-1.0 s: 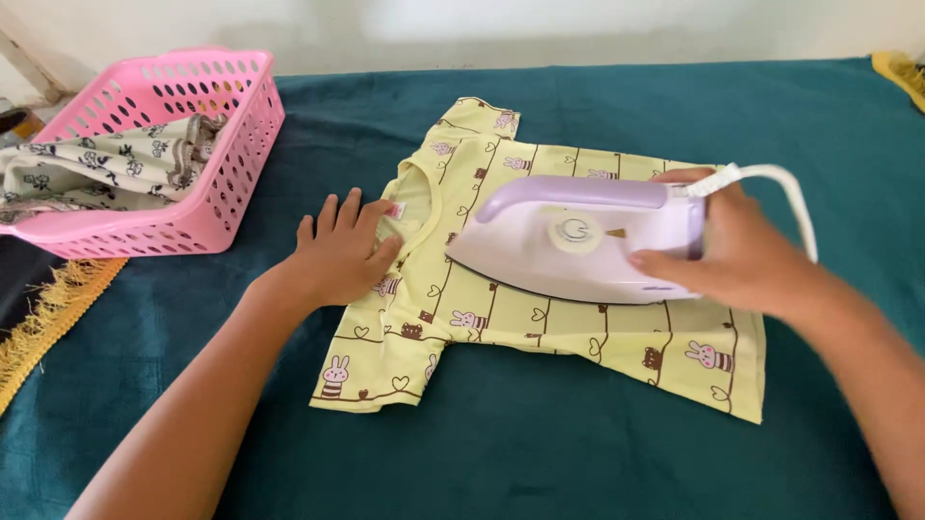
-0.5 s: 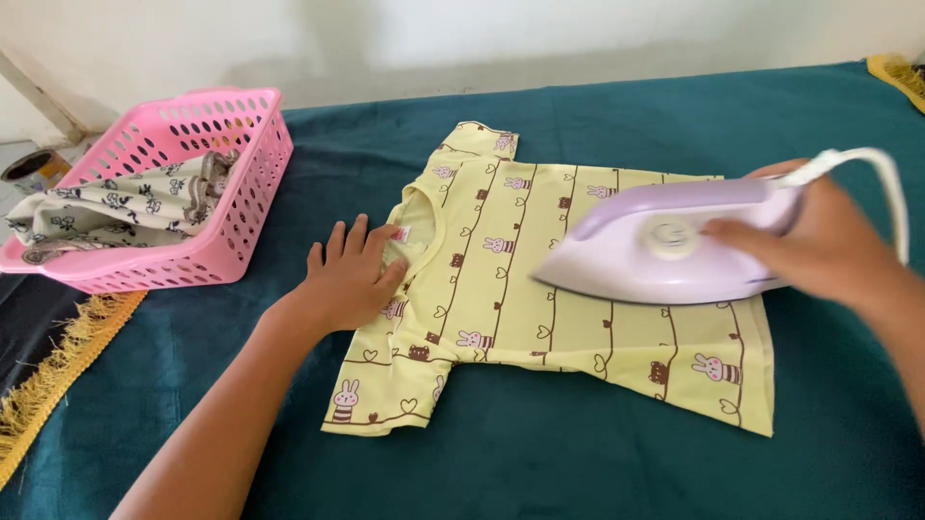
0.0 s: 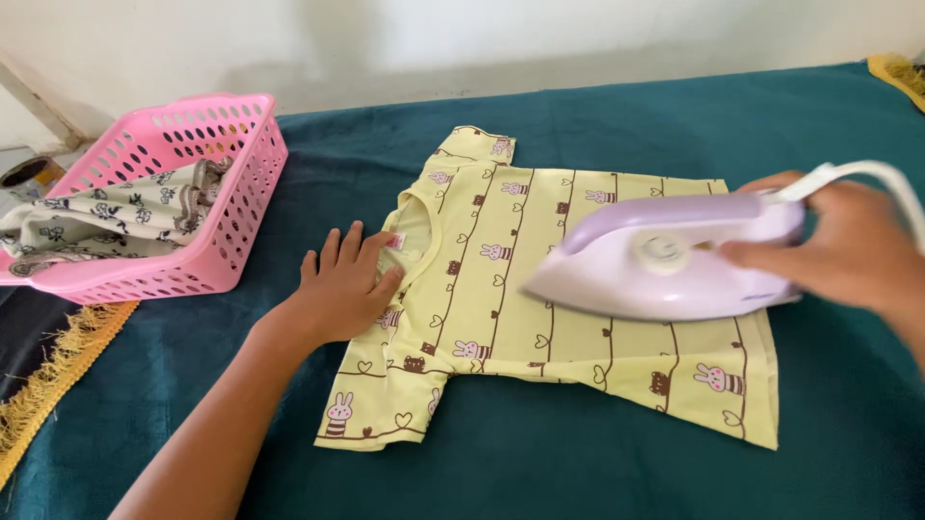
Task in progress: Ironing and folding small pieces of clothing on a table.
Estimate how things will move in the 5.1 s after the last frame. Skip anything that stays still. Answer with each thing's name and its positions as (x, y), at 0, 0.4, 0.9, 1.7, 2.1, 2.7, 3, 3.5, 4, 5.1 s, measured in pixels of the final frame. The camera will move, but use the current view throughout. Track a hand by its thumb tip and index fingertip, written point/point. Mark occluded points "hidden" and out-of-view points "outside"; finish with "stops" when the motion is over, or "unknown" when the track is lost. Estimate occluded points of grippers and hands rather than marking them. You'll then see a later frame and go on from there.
purple and white iron: (665, 259) (608, 253) (699, 253) (721, 265) (626, 287) (596, 273) (659, 245) (606, 263) (670, 253) (636, 262)
left hand: (397, 273)/(387, 235) (396, 272)/(384, 234) (396, 275)/(385, 234) (397, 273)/(386, 235) (396, 273)/(385, 233) (398, 273)/(387, 234) (398, 273)/(386, 234) (398, 273)/(386, 235) (398, 272)/(387, 234) (437, 311)/(394, 233)
right hand: (718, 265)/(745, 208) (662, 261)/(686, 208) (738, 252)/(778, 200) (757, 248)/(776, 208) (676, 280)/(685, 233) (650, 263)/(672, 216) (702, 253)/(747, 201) (651, 255)/(691, 201) (720, 228)/(767, 182) (679, 265)/(725, 200)

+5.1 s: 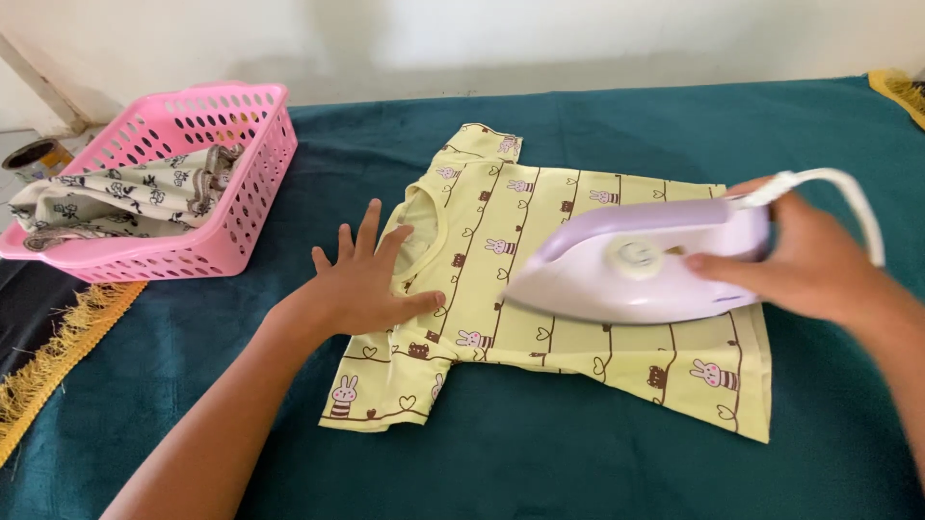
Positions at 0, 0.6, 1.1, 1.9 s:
purple and white iron: (639, 264) (605, 272) (589, 275) (593, 286)
left hand: (443, 303)/(402, 227) (452, 317)/(408, 232) (453, 318)/(410, 231) (453, 326)/(410, 231)
right hand: (680, 268)/(727, 207) (650, 274)/(695, 219) (639, 272)/(672, 206) (640, 287)/(660, 217)

